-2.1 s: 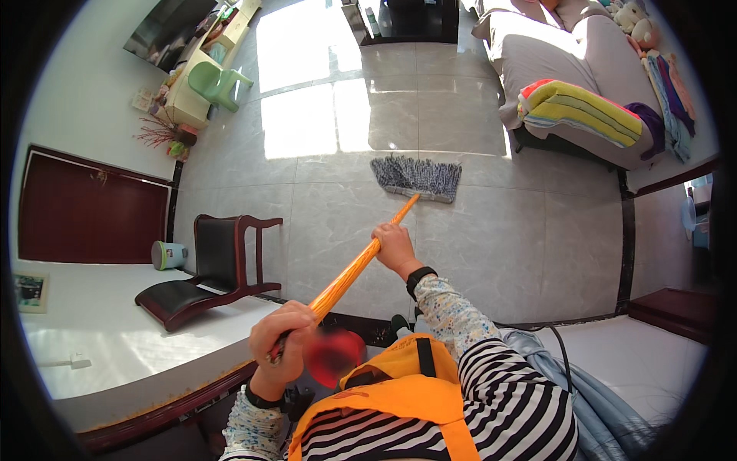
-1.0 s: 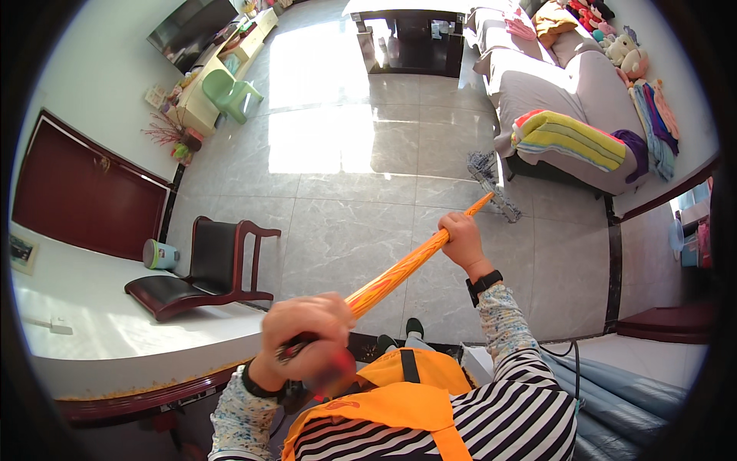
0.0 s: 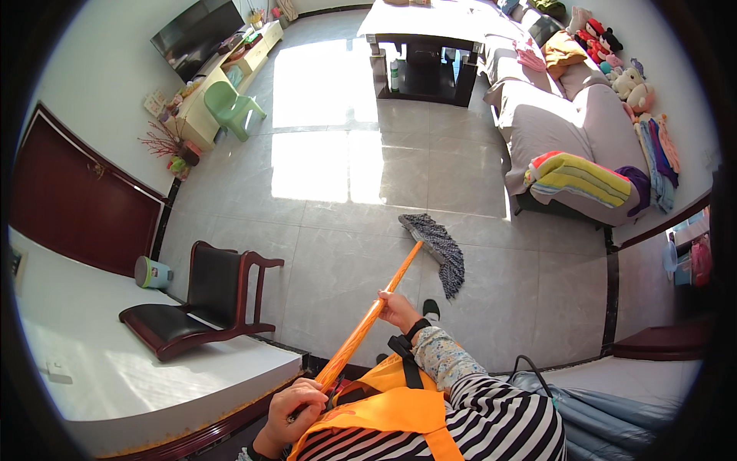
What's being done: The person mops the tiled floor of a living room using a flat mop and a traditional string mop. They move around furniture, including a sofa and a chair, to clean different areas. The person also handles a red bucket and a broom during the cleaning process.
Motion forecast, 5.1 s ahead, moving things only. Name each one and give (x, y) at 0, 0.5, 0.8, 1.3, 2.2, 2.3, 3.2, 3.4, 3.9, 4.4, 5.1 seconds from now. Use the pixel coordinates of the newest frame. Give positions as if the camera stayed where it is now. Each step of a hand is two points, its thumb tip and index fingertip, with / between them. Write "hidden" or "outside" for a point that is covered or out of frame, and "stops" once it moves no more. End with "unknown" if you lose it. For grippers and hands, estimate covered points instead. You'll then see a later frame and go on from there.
mop with orange handle: (394, 282) (419, 185) (449, 133) (448, 134) (475, 84) (480, 74) (482, 49) (486, 45) (481, 44) (445, 71) (438, 46)
left hand: (321, 407)/(325, 399) (362, 264)/(363, 257) (400, 179)/(408, 176) (425, 168)/(429, 169) (439, 63)/(443, 62) (448, 50)/(452, 50) (481, 38)/(476, 32) (485, 29)/(485, 26) (476, 15)/(479, 14) (438, 24)/(441, 20) outside
right hand: (379, 290)/(378, 293) (391, 212)/(393, 216) (432, 152)/(433, 155) (434, 154)/(445, 149) (449, 93)/(457, 103) (457, 81)/(463, 93) (474, 60)/(474, 58) (478, 55)/(479, 55) (475, 60)/(478, 61) (432, 100)/(439, 99) (421, 90)/(426, 87)

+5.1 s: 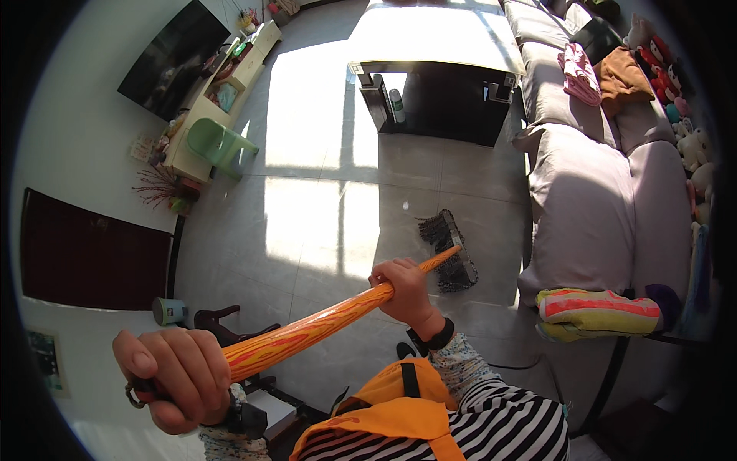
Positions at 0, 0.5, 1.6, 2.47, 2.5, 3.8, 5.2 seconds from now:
mop with orange handle: (366, 301) (409, 213) (265, 457) (216, 437) (221, 425) (272, 451) outside
left hand: (169, 425)/(144, 356) (358, 247)/(367, 243) outside outside outside outside unknown
right hand: (372, 278)/(378, 278) (423, 202)/(426, 198) (301, 429)/(302, 427) (244, 394)/(247, 393) (246, 384)/(249, 383) (306, 418)/(298, 415) outside

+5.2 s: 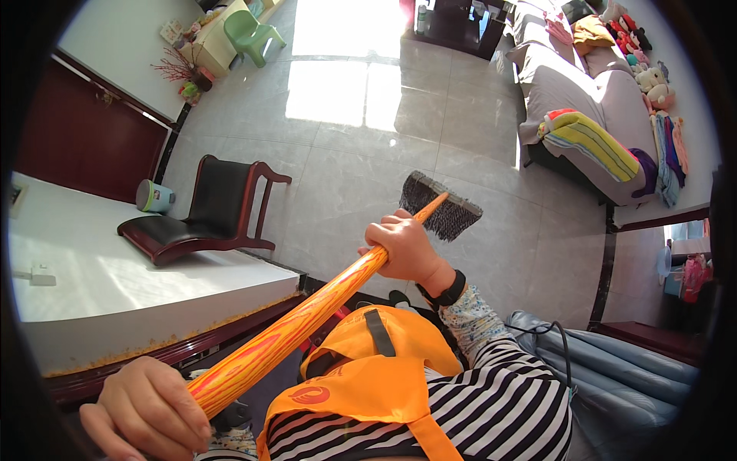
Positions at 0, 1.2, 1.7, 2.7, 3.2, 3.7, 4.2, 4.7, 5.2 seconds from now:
mop with orange handle: (368, 263) (403, 328) (384, 340) (320, 429) (411, 392) (429, 417) (397, 402) stops
red plastic bucket: (339, 316) (339, 316) (339, 316) (339, 316) (339, 316) (339, 316) (339, 316) (326, 329) (299, 336)
left hand: outside (343, 382)/(353, 376) (318, 414)/(332, 416) outside outside (273, 357)/(272, 354) (296, 330)/(293, 325) (296, 329)/(297, 327) (273, 340)/(273, 338)
right hand: (362, 252)/(380, 246) (412, 313)/(418, 304) (386, 315)/(391, 316) (332, 379)/(338, 381) (390, 389)/(395, 389) (418, 397)/(420, 399) (423, 419)/(423, 419) (424, 423)/(422, 424) (428, 423)/(427, 424)

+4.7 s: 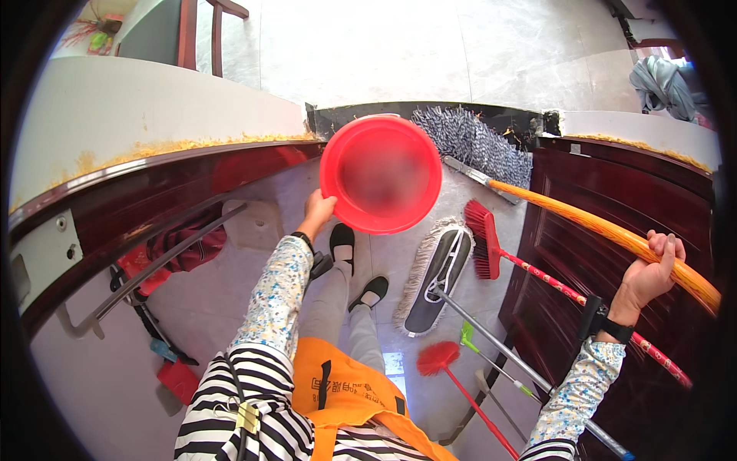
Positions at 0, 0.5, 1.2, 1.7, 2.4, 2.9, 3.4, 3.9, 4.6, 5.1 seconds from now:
mop with orange handle: (605, 228) (601, 224) (637, 286) (534, 422) (412, 454) (489, 458) (523, 374) (504, 282) (514, 294) (510, 294)
red plastic bucket: (381, 174) (340, 208) (337, 219) (337, 219) (337, 219) (337, 219) (337, 219) (347, 203) (351, 204) (361, 208)
left hand: (332, 197)/(332, 193) (300, 234)/(300, 232) (394, 364)/(393, 323) unknown
right hand: (671, 238)/(670, 242) (672, 236)/(673, 238) (624, 254)/(627, 257) (532, 314)/(533, 313) (382, 309)/(388, 311) (467, 361)/(471, 363) (523, 387)/(527, 389) (586, 345)/(587, 351) (588, 336)/(590, 342) (588, 331)/(589, 337)

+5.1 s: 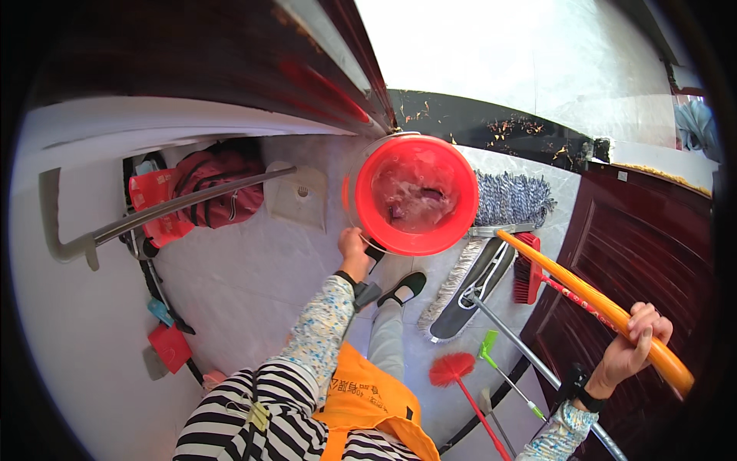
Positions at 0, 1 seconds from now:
mop with orange handle: (582, 288) (658, 267)
red plastic bucket: (416, 195) (361, 265)
left hand: (358, 228)/(357, 226) (341, 276)/(333, 288)
right hand: (648, 324)/(647, 331) (629, 248)/(636, 250)

